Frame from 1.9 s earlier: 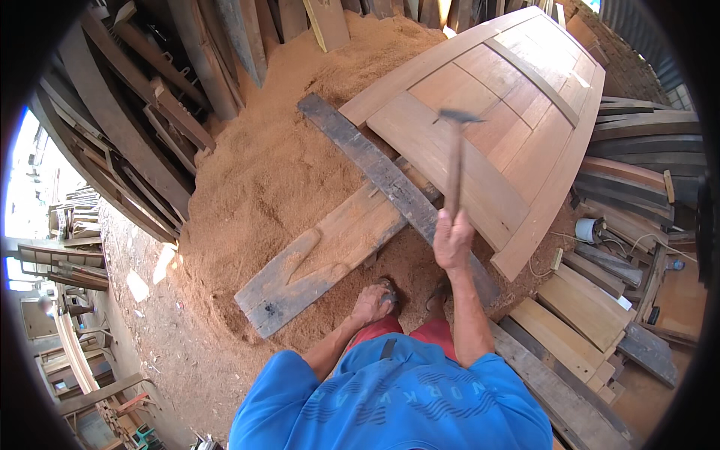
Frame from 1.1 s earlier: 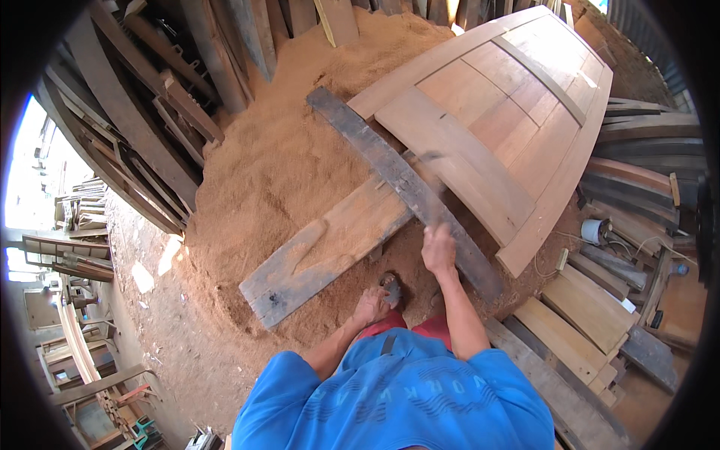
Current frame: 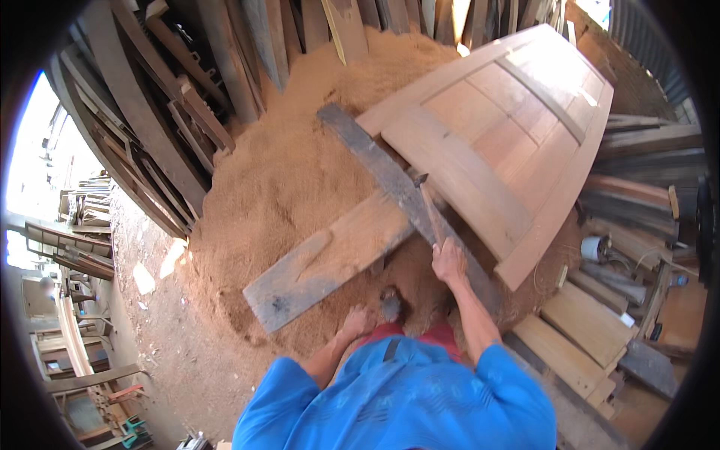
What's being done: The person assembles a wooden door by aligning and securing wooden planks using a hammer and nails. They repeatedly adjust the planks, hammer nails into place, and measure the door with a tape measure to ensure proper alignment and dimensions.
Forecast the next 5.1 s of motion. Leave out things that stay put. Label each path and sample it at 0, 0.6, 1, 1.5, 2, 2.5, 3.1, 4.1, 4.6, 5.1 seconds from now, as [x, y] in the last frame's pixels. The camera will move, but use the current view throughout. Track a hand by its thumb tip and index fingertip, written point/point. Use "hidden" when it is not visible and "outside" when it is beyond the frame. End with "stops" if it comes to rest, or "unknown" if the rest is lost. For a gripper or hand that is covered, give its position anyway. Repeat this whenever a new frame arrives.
wooden-handled hammer: [432, 214] [457, 208] [446, 225] [564, 238] [609, 283] [609, 249] [611, 224] [573, 169] [577, 162] [577, 162]
left hand: [374, 321]/[372, 313] [382, 316]/[380, 306] [403, 306]/[399, 297] [443, 266]/[433, 267] [441, 256]/[431, 264] [432, 261]/[426, 266] [432, 267]/[429, 272] [511, 235]/[490, 237] [466, 215]/[446, 228] [445, 218]/[433, 233]
right hand: [437, 231]/[446, 231] [450, 250]/[457, 249] [445, 262]/[456, 263] [536, 271]/[535, 274] [582, 293]/[581, 300] [582, 260]/[582, 263] [588, 225]/[587, 230] [566, 170]/[564, 173] [573, 169]/[575, 170] [572, 170]/[572, 185]

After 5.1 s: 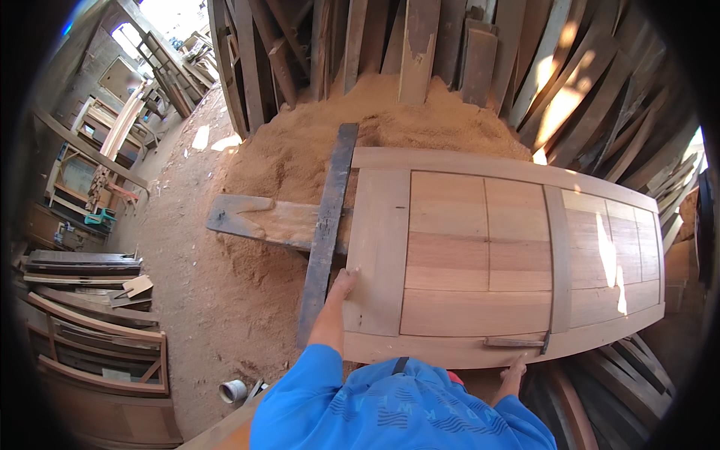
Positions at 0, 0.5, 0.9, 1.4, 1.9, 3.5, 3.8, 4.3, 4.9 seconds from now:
left hand: [358, 269]/[347, 273] [363, 257]/[357, 265] [362, 256]/[354, 264] [362, 256]/[351, 264] [357, 256]/[348, 265] [350, 265]/[345, 272] [351, 256]/[344, 263] stops
right hand: [522, 350]/[513, 362] [532, 353]/[518, 351] [533, 352]/[517, 357] [532, 357]/[519, 363] [528, 357]/[516, 360] [533, 363]/[519, 365] [536, 353]/[520, 358] [534, 358]/[519, 364] [524, 357]/[510, 359]

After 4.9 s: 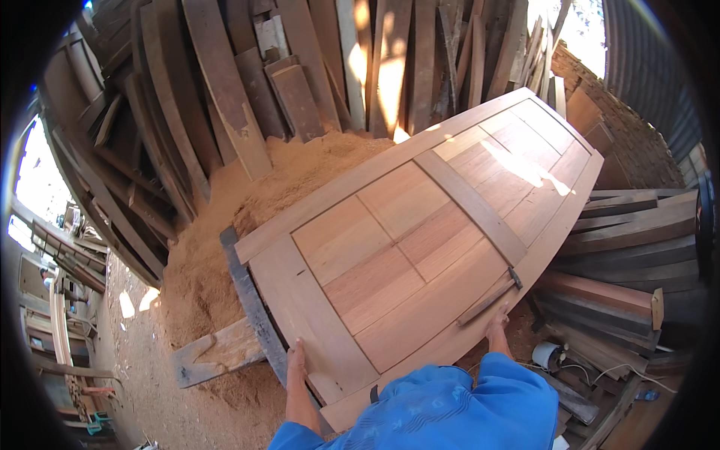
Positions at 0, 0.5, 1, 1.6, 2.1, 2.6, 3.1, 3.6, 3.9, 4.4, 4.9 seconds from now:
panelled wooden door: [459, 217] [463, 218] [456, 221] [468, 216] [469, 209] stops
left hand: [298, 338]/[298, 344] [299, 339]/[295, 349] [307, 346]/[293, 353] [342, 358]/[317, 363] [419, 366]/[421, 374] [428, 363]/[431, 354] [462, 344]/[458, 339] [472, 337]/[469, 327] [478, 349]/[474, 343] stops
right hand: [507, 301]/[497, 311] [503, 306]/[494, 316] [498, 306]/[487, 316] [484, 319]/[482, 331] [531, 245]/[532, 251] [522, 212]/[524, 215] [457, 125]/[459, 123] [424, 131]/[426, 128] [405, 130]/[416, 130] [405, 131]/[417, 134] [407, 139]/[420, 139]

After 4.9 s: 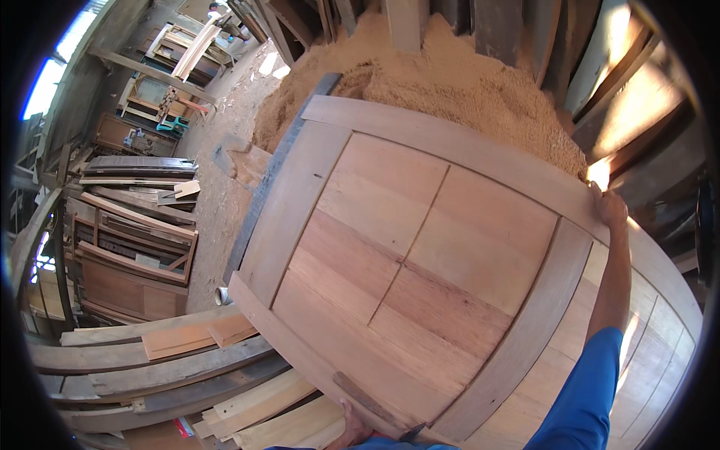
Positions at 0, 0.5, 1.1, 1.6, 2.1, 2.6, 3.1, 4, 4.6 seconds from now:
panelled wooden door: [523, 332] [518, 327] [505, 331] [501, 337] [489, 350] [489, 350] [489, 350] [466, 329] [486, 322]
left hand: [343, 399]/[363, 392] [343, 387]/[365, 381] [331, 392]/[353, 384] [331, 392]/[356, 385] [330, 378]/[357, 371] [337, 379]/[333, 391] [286, 345]/[307, 347] [259, 325]/[286, 322] [264, 337]/[287, 330]
right hand: [594, 185]/[607, 203] [597, 163]/[610, 183] [579, 174]/[592, 194] [576, 225]/[587, 217] [561, 313]/[566, 307] outside [547, 361]/[554, 361] [441, 124]/[464, 124] [463, 134]/[492, 133]

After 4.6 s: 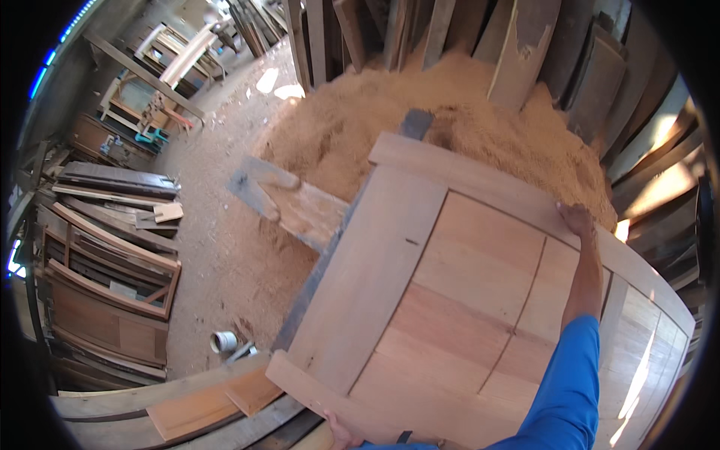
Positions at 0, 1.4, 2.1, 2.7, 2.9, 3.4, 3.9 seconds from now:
panelled wooden door: [579, 360] [581, 330] [562, 342] [531, 323] [524, 329] [524, 329] [505, 324]
left hand: [324, 414]/[347, 401] [362, 415]/[378, 405] unknown
right hand: [557, 205]/[570, 203] [584, 207]/[594, 211] [553, 191]/[572, 199] [544, 186]/[562, 183] [540, 190]/[558, 187] [563, 316]/[575, 310] outside

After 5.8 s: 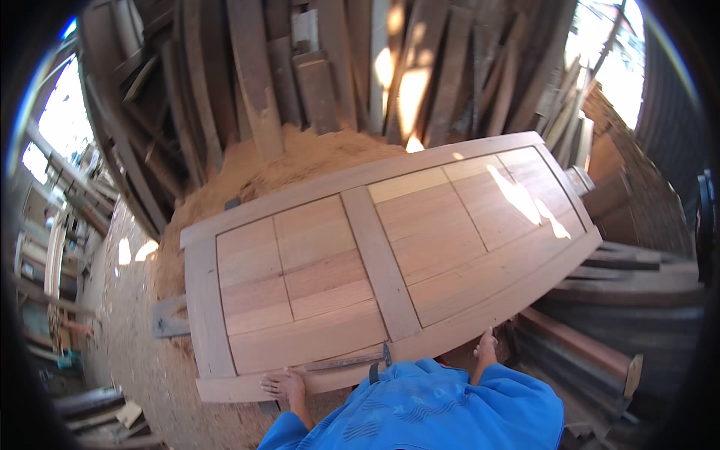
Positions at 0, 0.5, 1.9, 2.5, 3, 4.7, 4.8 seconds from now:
left hand: [287, 369]/[263, 375] [314, 311]/[297, 304] [425, 303]/[404, 304] [458, 287]/[435, 284] [510, 273]/[489, 271] [520, 265]/[501, 265] [522, 264]/[503, 264]
right hand: [491, 328]/[484, 337] [469, 345]/[464, 348] [546, 334]/[542, 335] [584, 281]/[586, 281] [582, 245]/[586, 238] [574, 214]/[573, 212] [572, 211]/[570, 208]

